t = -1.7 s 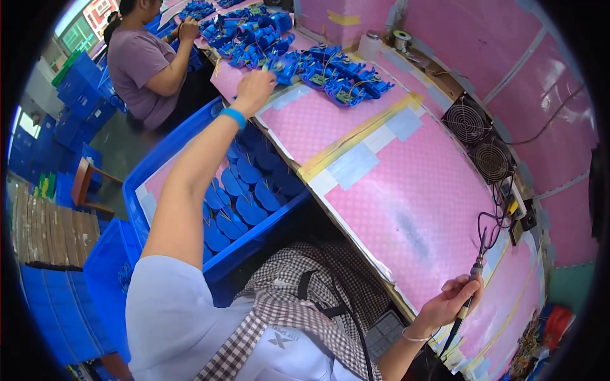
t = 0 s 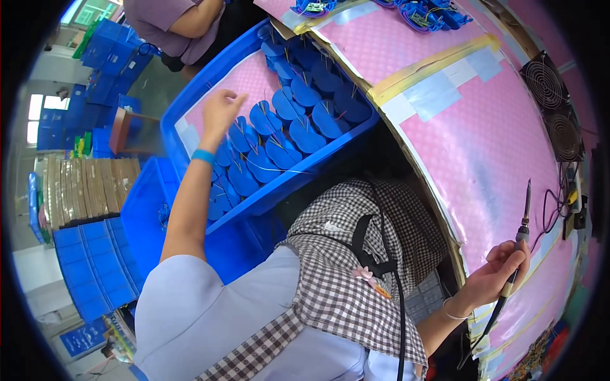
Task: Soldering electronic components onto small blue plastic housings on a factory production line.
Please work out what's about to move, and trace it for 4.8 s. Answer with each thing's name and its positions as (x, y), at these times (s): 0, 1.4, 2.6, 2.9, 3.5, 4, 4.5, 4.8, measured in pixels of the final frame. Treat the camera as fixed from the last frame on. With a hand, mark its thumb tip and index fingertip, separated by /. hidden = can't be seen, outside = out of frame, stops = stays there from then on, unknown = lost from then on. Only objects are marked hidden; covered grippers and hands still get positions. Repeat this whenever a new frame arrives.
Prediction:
soldering iron: (519, 246) (536, 234) (505, 243) (518, 233) (508, 248) (533, 287) (498, 259) (498, 254)
thin solder wire: (272, 169) hidden hidden hidden (459, 230) (504, 105) (506, 171) (502, 181)
blue housing half with circuit board: hidden (519, 200) (461, 186) (456, 207) (496, 226) stops
blue housing half with speaker: hidden (504, 206) (519, 200) (516, 196) (510, 196) stops
left hand: (246, 93)/(234, 98) (496, 191)/(506, 175) (458, 176)/(437, 162) (450, 194)/(427, 184) (505, 172)/(481, 237) unknown
right hand: (522, 253)/(520, 239) (520, 220)/(530, 227) (478, 227)/(490, 243) (501, 226)/(508, 236) (478, 226)/(498, 248) (530, 310)/(542, 270) (497, 253)/(503, 245) (498, 246)/(503, 238)

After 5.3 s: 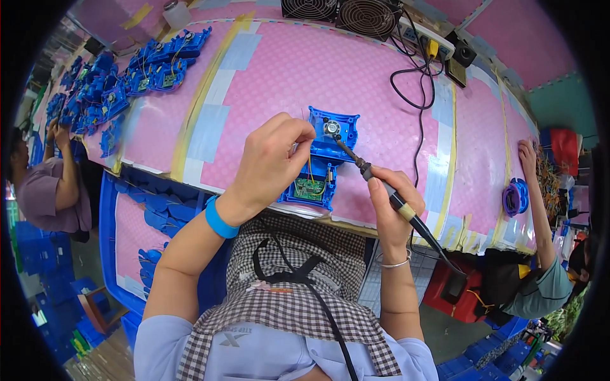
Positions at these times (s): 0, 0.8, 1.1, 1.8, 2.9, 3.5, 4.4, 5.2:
soldering iron: (381, 183) (396, 181) (405, 181) (398, 182) (395, 183) (409, 185) stops
thin solder wire: (317, 139) (298, 121) (291, 115) (326, 137) (335, 145) (330, 141) (318, 136) (329, 135)
left hand: (305, 141)/(310, 136) (329, 141)/(332, 134) (298, 133)/(294, 126) (328, 139)/(324, 133) (329, 146)/(328, 142) (329, 146)/(328, 142) (317, 137)/(309, 133) (328, 139)/(323, 133)
right hand: (370, 181)/(374, 169) (385, 173)/(385, 163) (391, 176)/(394, 166) (384, 173)/(386, 164) (382, 177)/(385, 166) (397, 179)/(401, 170) (404, 179)/(405, 168) (399, 179)/(403, 169)

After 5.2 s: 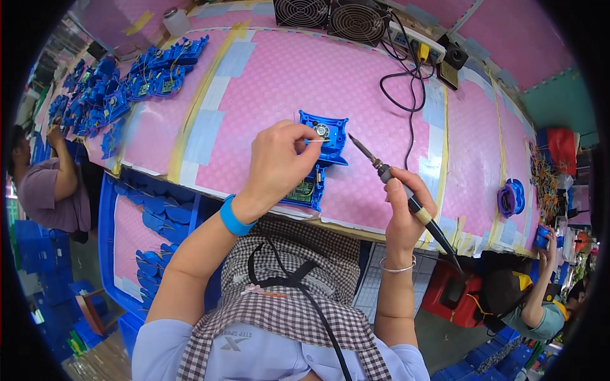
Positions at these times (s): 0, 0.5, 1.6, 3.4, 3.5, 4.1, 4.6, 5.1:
soldering iron: (398, 187) (373, 185) (372, 185) (424, 190) (432, 191) (506, 251) (420, 191) (435, 155)
blue housing half with circuit board: (304, 189) (304, 189) (304, 189) (304, 189) (304, 189) (210, 127) (104, 139) hidden
blue housing half with speaker: (324, 135) (324, 135) (324, 135) (324, 135) (324, 135) (264, 114) (133, 115) hidden
blue housing half with circuit board: (513, 195) (513, 195) (513, 195) (513, 195) (513, 195) (525, 213) (379, 139) (350, 173)
blue housing half with speaker: (509, 200) (509, 200) (509, 200) (509, 200) (509, 200) (521, 220) (379, 160) (382, 145)
left hand: (317, 143)/(313, 138) (307, 145)/(307, 138) (308, 147)/(308, 140) (310, 144)/(307, 137) (313, 144)/(309, 136) (221, 143)/(227, 129) (139, 132)/(132, 125) (335, 162)/(313, 164)
right hand: (387, 181)/(392, 172) (357, 178)/(361, 168) (360, 178)/(362, 167) (418, 183)/(420, 172) (431, 186)/(432, 174) (509, 208)/(515, 208) (399, 165)/(413, 161) (411, 131)/(426, 128)

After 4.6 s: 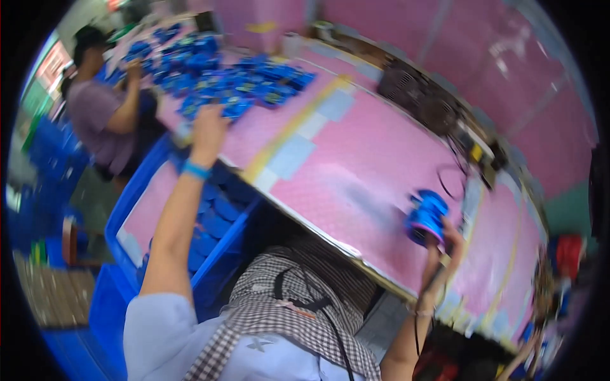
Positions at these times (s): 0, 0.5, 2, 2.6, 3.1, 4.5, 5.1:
soldering iron: (444, 259) (463, 233) (433, 215) (438, 218) (463, 257) (468, 264) (407, 196)
blue housing half with circuit board: (429, 210) (402, 229) hidden (376, 234) stops
blue housing half with speaker: (424, 225) (433, 213) stops
left hand: (229, 120)/(224, 111) (388, 218)/(370, 214) (290, 162)/(297, 164) (301, 146)/(305, 143) (349, 147)/(353, 144) (325, 154)/(330, 161) (387, 229)/(367, 230)
right hand: (434, 235)/(446, 234) (451, 211)/(463, 211) (435, 200)/(432, 203) (436, 199)/(437, 205) (466, 237)/(463, 232) (478, 250)/(465, 250) (395, 207)/(408, 183)

